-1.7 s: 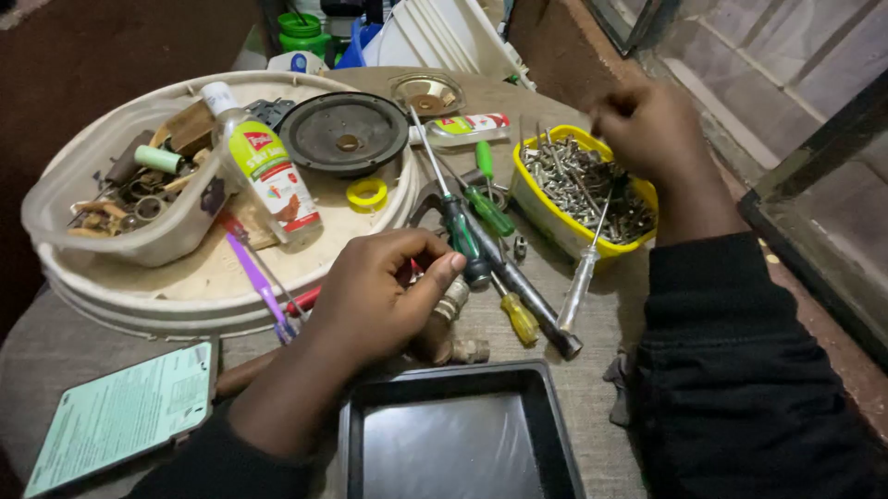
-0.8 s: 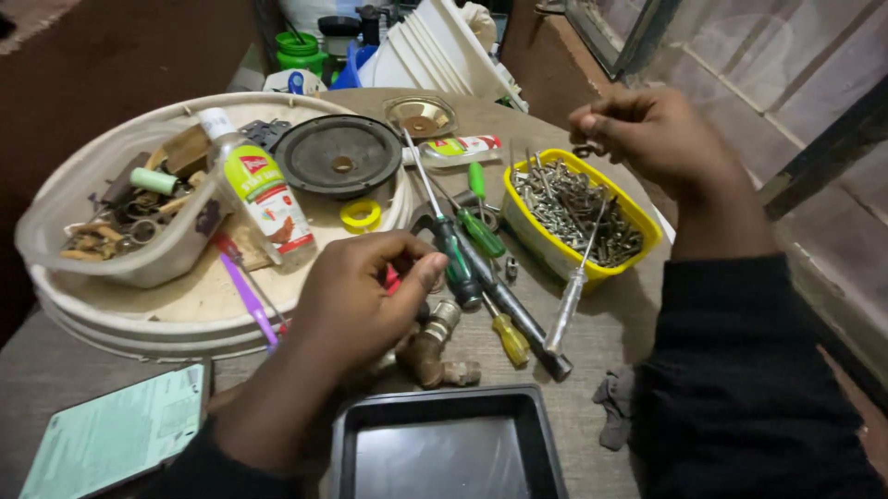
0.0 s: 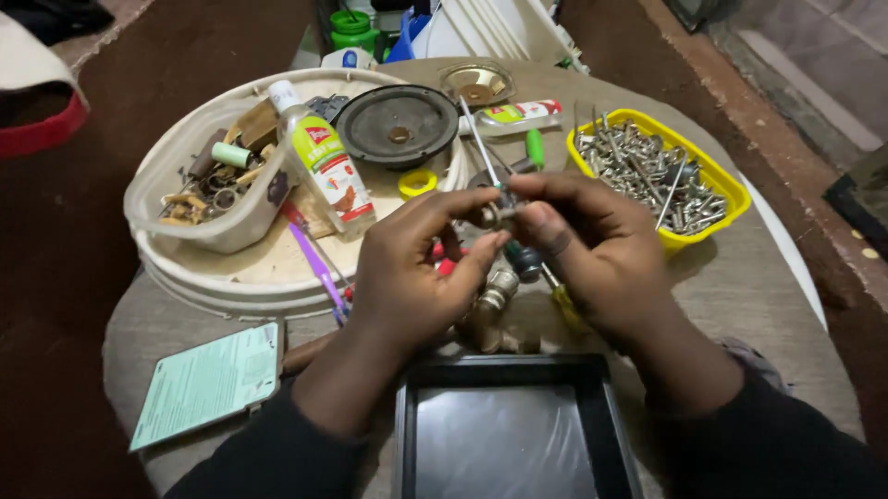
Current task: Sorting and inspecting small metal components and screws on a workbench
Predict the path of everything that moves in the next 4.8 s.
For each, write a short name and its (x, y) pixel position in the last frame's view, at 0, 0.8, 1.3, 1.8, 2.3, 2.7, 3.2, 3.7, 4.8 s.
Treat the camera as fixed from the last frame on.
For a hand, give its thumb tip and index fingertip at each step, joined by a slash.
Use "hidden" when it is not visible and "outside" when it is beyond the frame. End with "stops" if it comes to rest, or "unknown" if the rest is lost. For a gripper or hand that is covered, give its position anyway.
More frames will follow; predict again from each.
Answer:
rusty bolt with washers and nut: (501, 211) (505, 251) (495, 249) (486, 252) (499, 246) (483, 250) (488, 265) (498, 288) (479, 264)
left hand: (500, 239)/(497, 197) (484, 280)/(497, 240) (476, 262)/(494, 224) (481, 265)/(484, 247) (476, 266)/(482, 248) (468, 262)/(477, 238) (478, 290)/(481, 264) (480, 293)/(488, 278) (477, 276)/(493, 265)
right hand: (529, 210)/(515, 185) (521, 229)/(501, 216) (521, 233)/(517, 243) (505, 248)/(496, 229) (545, 221)/(499, 226) (501, 265)/(499, 237) (505, 268)/(486, 240) (520, 270)/(523, 287) (478, 271)/(514, 278)

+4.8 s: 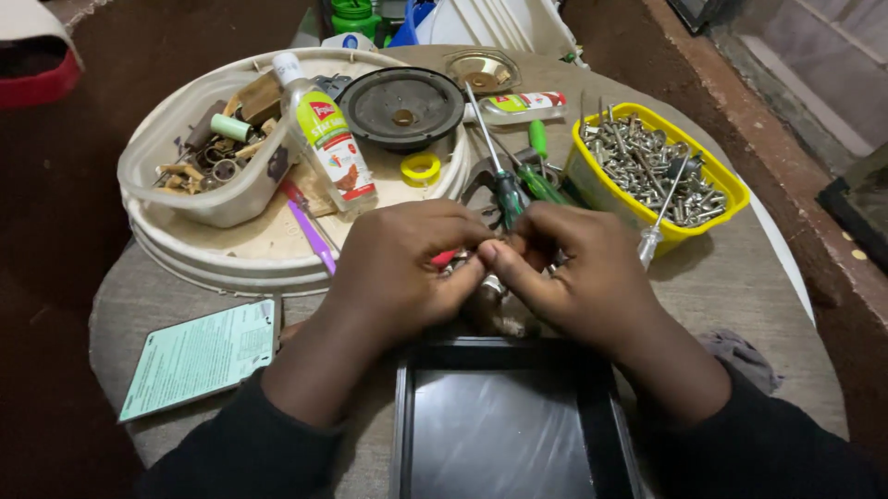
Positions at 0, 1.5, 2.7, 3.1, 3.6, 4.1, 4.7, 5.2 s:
left hand: (484, 259)/(501, 248) (472, 249)/(474, 244) (481, 249)/(467, 245) (482, 248)/(470, 246) (475, 249)/(468, 245) (487, 252)/(478, 243) (465, 252)/(463, 249) (478, 261)/(481, 253)
right hand: (485, 254)/(520, 263) (490, 258)/(487, 236) (480, 254)/(496, 222) (478, 257)/(494, 235) (479, 255)/(492, 244) (482, 258)/(494, 222) (490, 260)/(479, 232) (514, 266)/(491, 227)

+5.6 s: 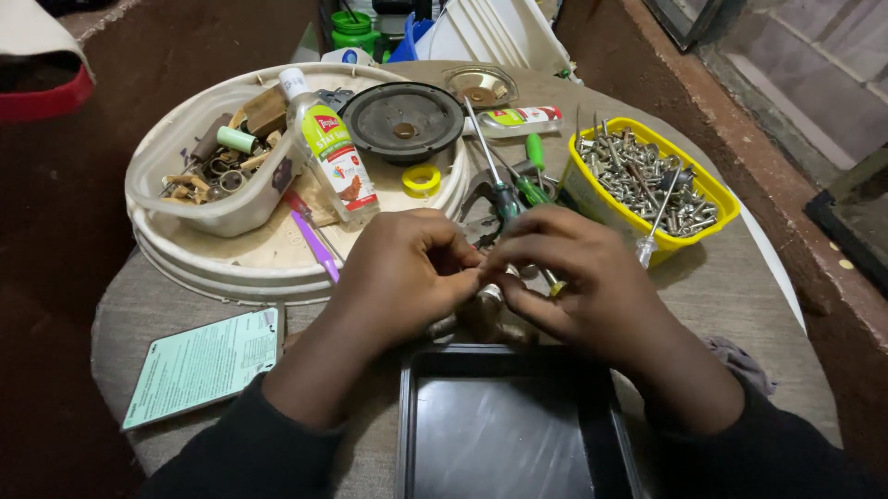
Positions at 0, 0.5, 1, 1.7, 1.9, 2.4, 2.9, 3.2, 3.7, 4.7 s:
rusty bolt with washers and nut: (484, 268) (483, 262) (488, 242) (499, 240) (496, 235) (498, 237) (499, 241) (496, 244) (499, 242) (490, 242)
left hand: (483, 273)/(474, 269) (474, 271)/(472, 269) (491, 247)/(482, 231) (491, 245)/(495, 228) (487, 244)/(491, 227) (487, 245)/(494, 231) (489, 251)/(491, 238) stops
right hand: (497, 282)/(486, 270) (501, 280)/(483, 254) (519, 232)/(522, 202) (505, 257)/(507, 227) (508, 247)/(504, 229) (508, 258)/(528, 225) (508, 259)/(516, 235) (509, 244)/(533, 283) (508, 246)/(527, 229) (500, 244)/(498, 273)

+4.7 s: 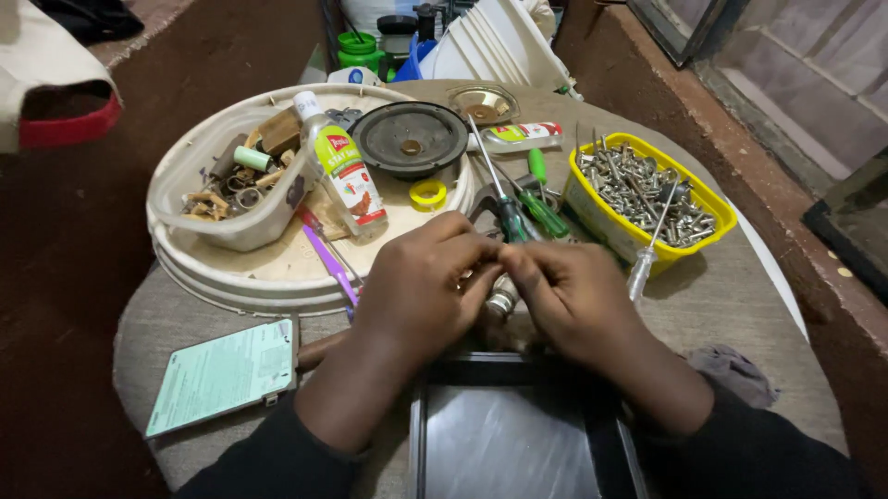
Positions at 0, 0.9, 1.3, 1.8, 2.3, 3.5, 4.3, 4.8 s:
rusty bolt with washers and nut: (497, 255) (513, 268) (520, 287) (527, 318) (528, 322) (518, 313) stops
left hand: (500, 268)/(502, 253) (509, 281)/(515, 268) (508, 313)/(513, 289) (518, 338)/(526, 318) (515, 342)/(526, 319) (505, 331)/(515, 311) (503, 324)/(513, 305) (509, 329)/(519, 312)
right hand: (507, 257)/(504, 285) (530, 243)/(553, 279) (544, 290)/(526, 273) (545, 280)/(563, 327) (545, 288)/(541, 306) (554, 284)/(509, 290) (534, 290)/(523, 315) (536, 285)/(551, 331)

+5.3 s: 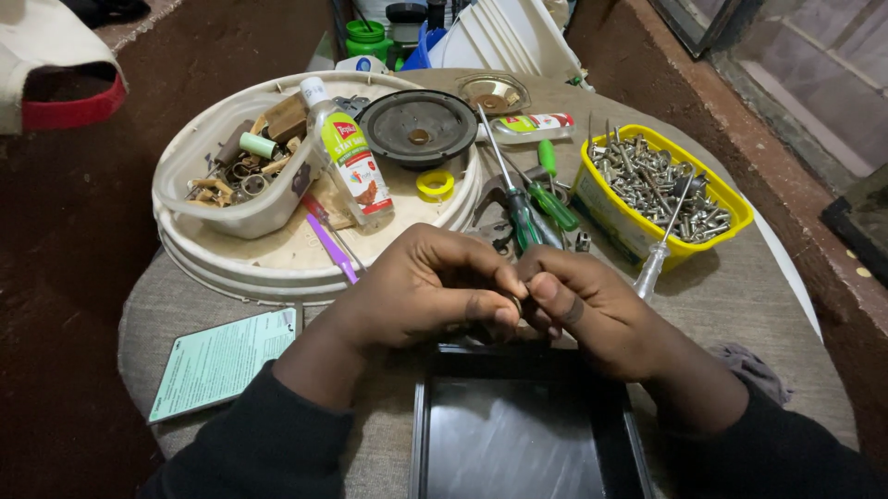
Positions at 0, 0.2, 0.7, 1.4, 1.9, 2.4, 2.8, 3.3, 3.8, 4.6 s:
rusty bolt with washers and nut: (522, 302) (516, 276) (522, 242) (519, 260) (525, 259) (521, 258) (531, 267) (514, 247) (529, 269) (515, 255)
left hand: (511, 312)/(518, 297) (510, 297)/(514, 255) (509, 266)/(505, 256) (504, 267)/(501, 293) (508, 267)/(497, 296) (512, 263)/(493, 296) (527, 258)/(505, 281) (508, 237)/(483, 265) (526, 263)/(504, 283) (512, 253)/(491, 273)
right hand: (540, 284)/(534, 315) (540, 255)/(531, 268) (538, 248)/(527, 228) (525, 269)/(524, 253) (558, 259)/(541, 256) (540, 264)/(537, 255) (545, 256)/(538, 272) (517, 257)/(510, 241) (542, 264)/(548, 290) (525, 264)/(513, 259)

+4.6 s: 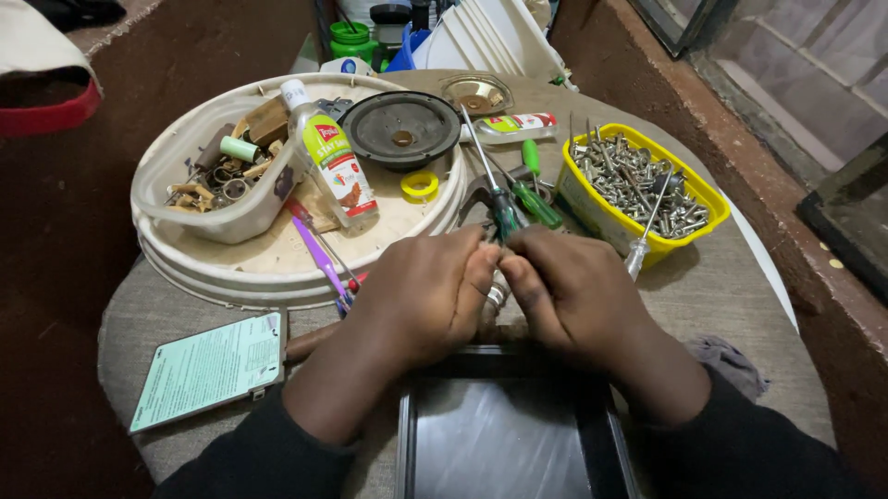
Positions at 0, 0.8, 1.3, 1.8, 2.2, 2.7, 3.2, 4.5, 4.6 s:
rusty bolt with washers and nut: (499, 252) (504, 241) (508, 260) (509, 265) (516, 259) (505, 250) (514, 257) (542, 373) (542, 373)
left hand: (495, 250)/(477, 270) (485, 242)/(508, 254) (490, 244)/(503, 294) (502, 248)/(496, 300) (502, 249)/(490, 292) (492, 247)/(484, 275) (512, 264)/(509, 248) (495, 255)/(488, 262) (480, 253)/(476, 264)
right hand: (509, 261)/(498, 257) (520, 246)/(513, 230) (525, 262)/(511, 251) (528, 265)/(514, 278) (535, 238)/(521, 289) (532, 227)/(531, 278) (524, 248)/(535, 289) (512, 263)/(505, 256) (512, 259)/(497, 253)

